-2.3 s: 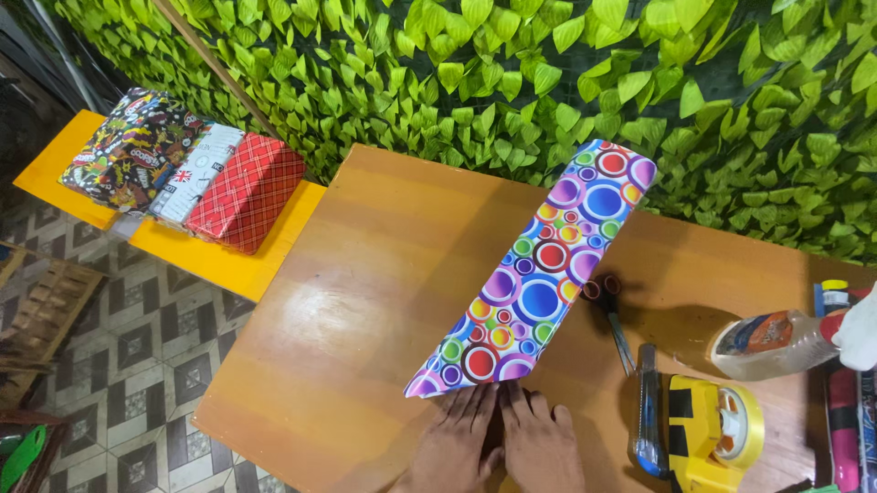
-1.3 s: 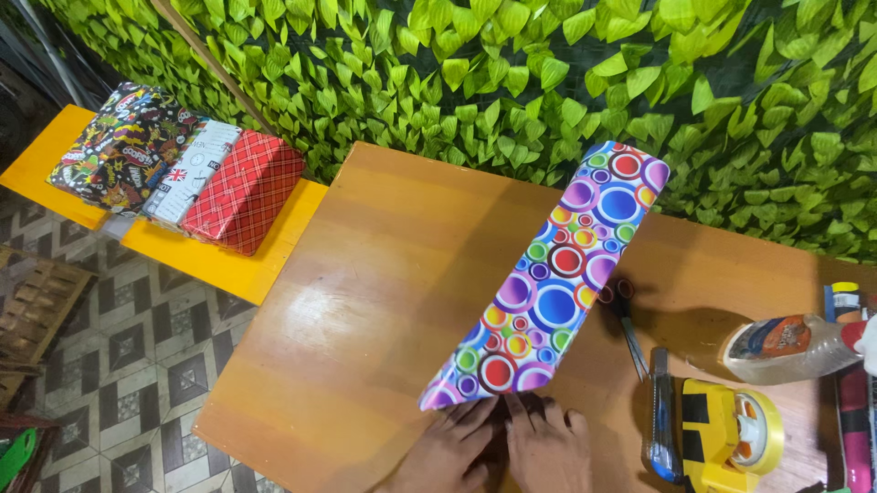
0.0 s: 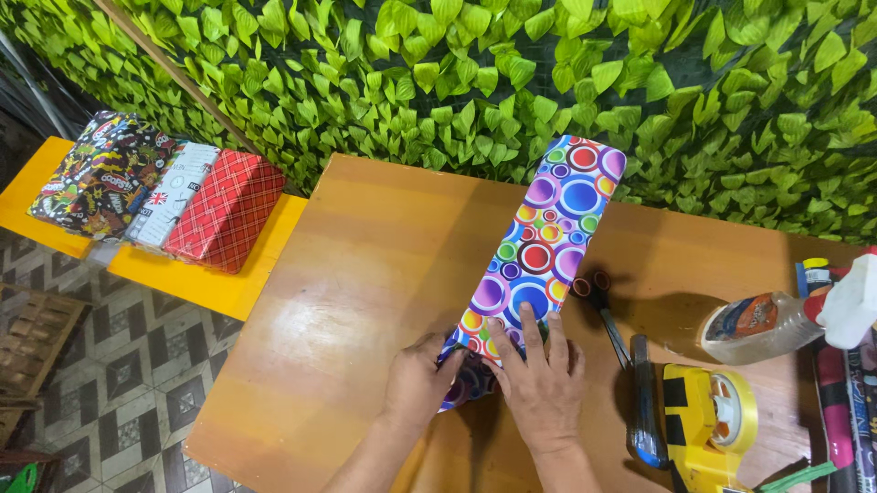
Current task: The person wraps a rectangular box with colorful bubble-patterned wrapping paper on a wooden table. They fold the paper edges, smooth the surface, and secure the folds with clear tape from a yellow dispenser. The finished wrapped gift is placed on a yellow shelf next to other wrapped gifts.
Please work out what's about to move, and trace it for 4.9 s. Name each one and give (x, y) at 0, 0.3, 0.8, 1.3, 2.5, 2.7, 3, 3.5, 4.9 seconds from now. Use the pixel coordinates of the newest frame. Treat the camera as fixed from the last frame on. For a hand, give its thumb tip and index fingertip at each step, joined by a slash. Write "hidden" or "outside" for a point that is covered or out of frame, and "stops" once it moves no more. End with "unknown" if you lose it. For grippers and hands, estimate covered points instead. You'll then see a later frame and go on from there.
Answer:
box wrapped in colorful bubble-patterned paper: (534, 267) (538, 265) (538, 261) (540, 257) (547, 254) (546, 257) (545, 257) (546, 258) (524, 255)
left hand: (462, 353)/(457, 333) (456, 359)/(455, 349) (457, 368)/(444, 363) (452, 368)/(448, 354) (453, 371)/(440, 362) (454, 368)/(446, 349) (453, 351)/(446, 327) (461, 359)/(457, 331) (465, 355)/(452, 353)
right hand: (493, 363)/(496, 318) (492, 356)/(488, 320) (475, 343)/(461, 308) (469, 330)/(464, 313) (464, 328)/(456, 300) (467, 335)/(452, 303) (468, 341)/(441, 301) (472, 340)/(465, 321) (482, 353)/(486, 301)

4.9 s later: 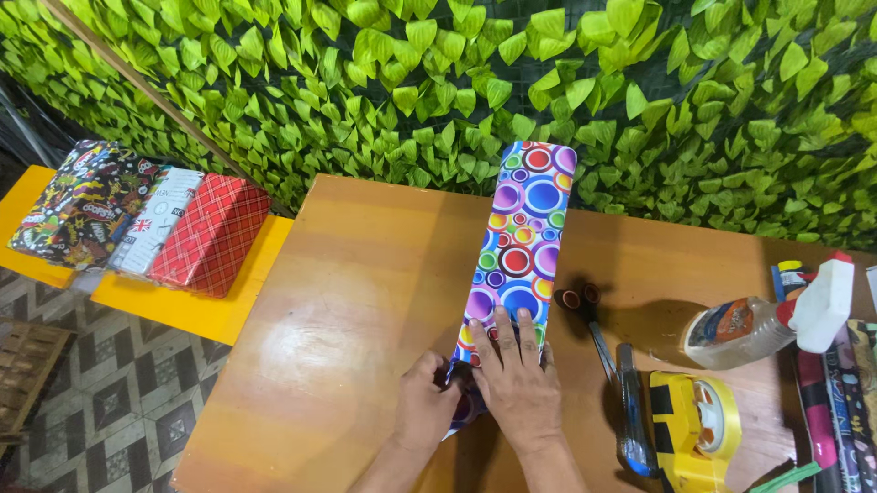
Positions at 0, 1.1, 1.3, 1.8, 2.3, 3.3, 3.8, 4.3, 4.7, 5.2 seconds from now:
box wrapped in colorful bubble-patterned paper: (515, 271) (507, 277) (498, 277) (358, 361) (350, 348) (341, 347) (346, 347) (344, 347) (343, 346) (337, 346)
left hand: (461, 374)/(448, 372) (466, 373)/(471, 337) (468, 374)/(466, 340) (456, 415)/(478, 382) (462, 422)/(461, 407) (463, 424)/(447, 400) (463, 422)/(442, 410) (460, 420)/(444, 397) (466, 419)/(441, 398) (459, 415)/(449, 398)
right hand: (477, 371)/(479, 320) (472, 432)/(495, 385) (470, 435)/(495, 384) (486, 432)/(484, 383) (495, 424)/(491, 407) (494, 427)/(490, 407) (527, 422)/(527, 408) (487, 434)/(512, 415) (488, 428)/(492, 405) (493, 411)/(497, 395)

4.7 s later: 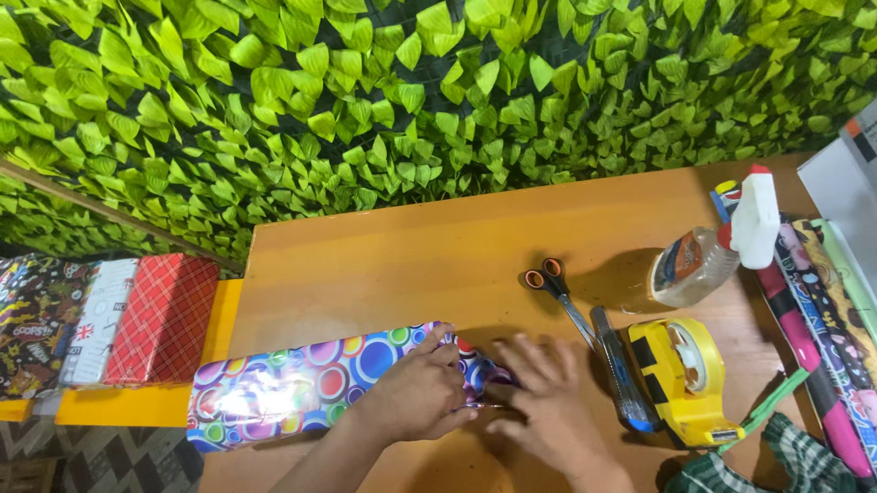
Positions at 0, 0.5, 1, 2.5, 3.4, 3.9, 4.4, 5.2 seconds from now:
box wrapped in colorful bubble-patterned paper: (333, 385) (327, 387) (331, 387) (326, 392) (320, 395) (323, 386) (322, 388) (310, 394)
left hand: (471, 419)/(443, 407) (464, 418)/(451, 404) (458, 424)/(457, 409) (438, 411)/(439, 413) (444, 420)/(435, 420) (445, 412)/(433, 414) (442, 416)/(435, 417) (442, 429)/(442, 381)
right hand: (497, 421)/(495, 397) (497, 404)/(496, 387) (490, 366)/(483, 357) (479, 389)/(482, 362) (466, 427)/(461, 390) (467, 427)/(464, 377) (508, 377)/(495, 345) (436, 451)/(452, 382)

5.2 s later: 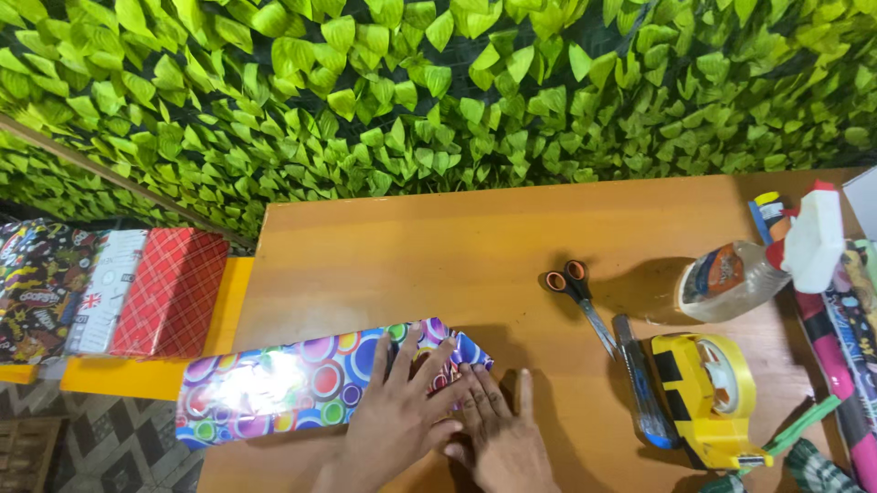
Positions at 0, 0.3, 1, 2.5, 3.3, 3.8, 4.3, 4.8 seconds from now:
left hand: (460, 426)/(462, 378) (456, 415)/(447, 396) (458, 414)/(449, 397) (452, 412)/(449, 391) (454, 414)/(445, 391) (454, 413)/(443, 391) (453, 414)/(447, 391) (447, 411)/(461, 365)
right hand: (448, 447)/(468, 379) (474, 415)/(477, 363) (500, 393)/(489, 346) (470, 443)/(476, 385) (478, 396)/(483, 343) (492, 385)/(510, 358) (469, 378)/(485, 364) (465, 383)/(471, 382)

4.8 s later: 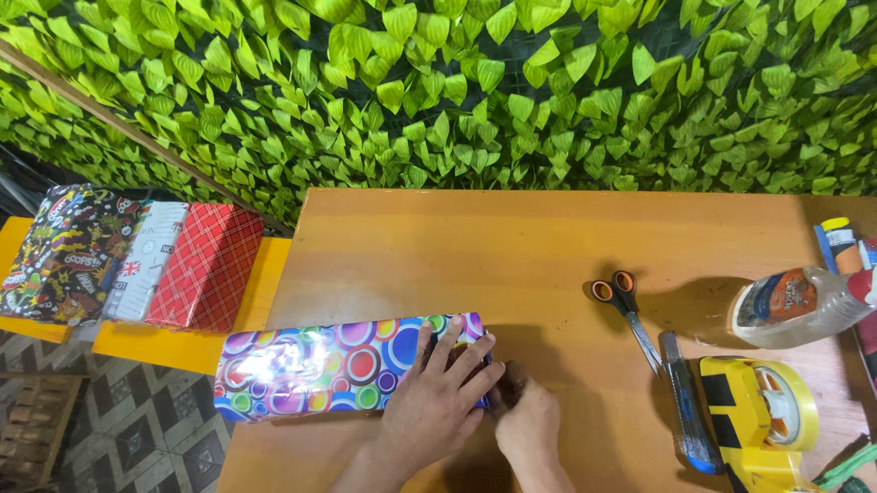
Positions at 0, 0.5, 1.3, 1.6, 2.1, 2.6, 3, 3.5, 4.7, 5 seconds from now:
box wrapped in colorful bubble-patterned paper: (355, 366) (372, 355) (380, 327) (375, 338) (439, 289) (450, 279) (448, 276) (446, 271) stops
left hand: (479, 412)/(496, 367) (460, 419)/(462, 388) (458, 458)/(481, 445) (448, 461)/(474, 463) (454, 429)/(450, 375) (449, 409)/(454, 370) (452, 407)/(453, 368) (443, 401)/(453, 361) (451, 402)/(453, 370) (445, 402)/(452, 381)
right hand: (492, 384)/(497, 383) (481, 424)/(500, 375) (513, 445)/(575, 404) (498, 426)/(493, 374) (501, 393)/(531, 354) (480, 419)/(496, 361) (485, 392)/(466, 361) (491, 381)/(463, 358) (477, 401)/(465, 362) (488, 391)/(462, 365)

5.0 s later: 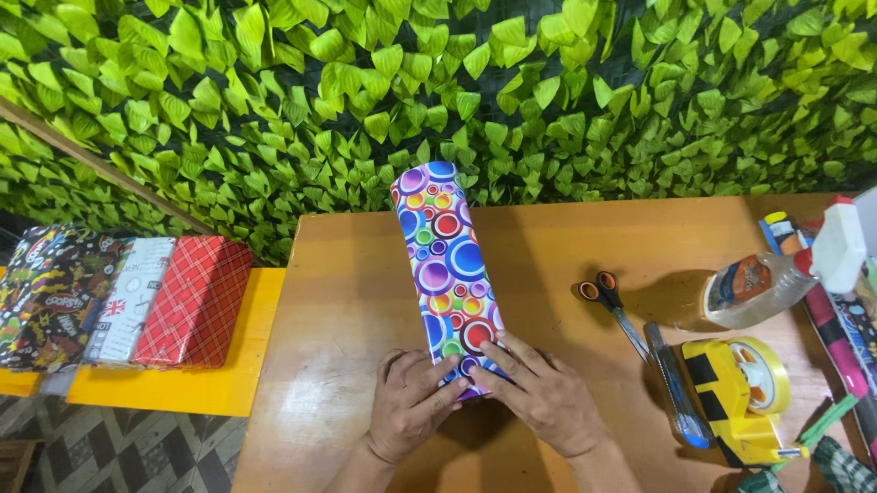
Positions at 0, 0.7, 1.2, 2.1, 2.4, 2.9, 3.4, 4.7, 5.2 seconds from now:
box wrapped in colorful bubble-patterned paper: (448, 278) (453, 279) (502, 279) (550, 283) stops
left hand: (460, 403)/(468, 381) (466, 405)/(461, 380) (508, 403)/(509, 377) (559, 409)/(560, 387) (554, 407)/(555, 383) (553, 408)/(556, 384) (561, 410)/(568, 386) (559, 412)/(567, 384) (553, 409)/(567, 381)
right hand: (501, 388)/(476, 365) (496, 389)/(512, 343) (637, 414)/(643, 401) (761, 419)/(755, 430) (769, 450)/(758, 452) (768, 464)/(774, 458) (593, 436)/(592, 423) (592, 416)/(605, 416) (583, 416)/(593, 417)

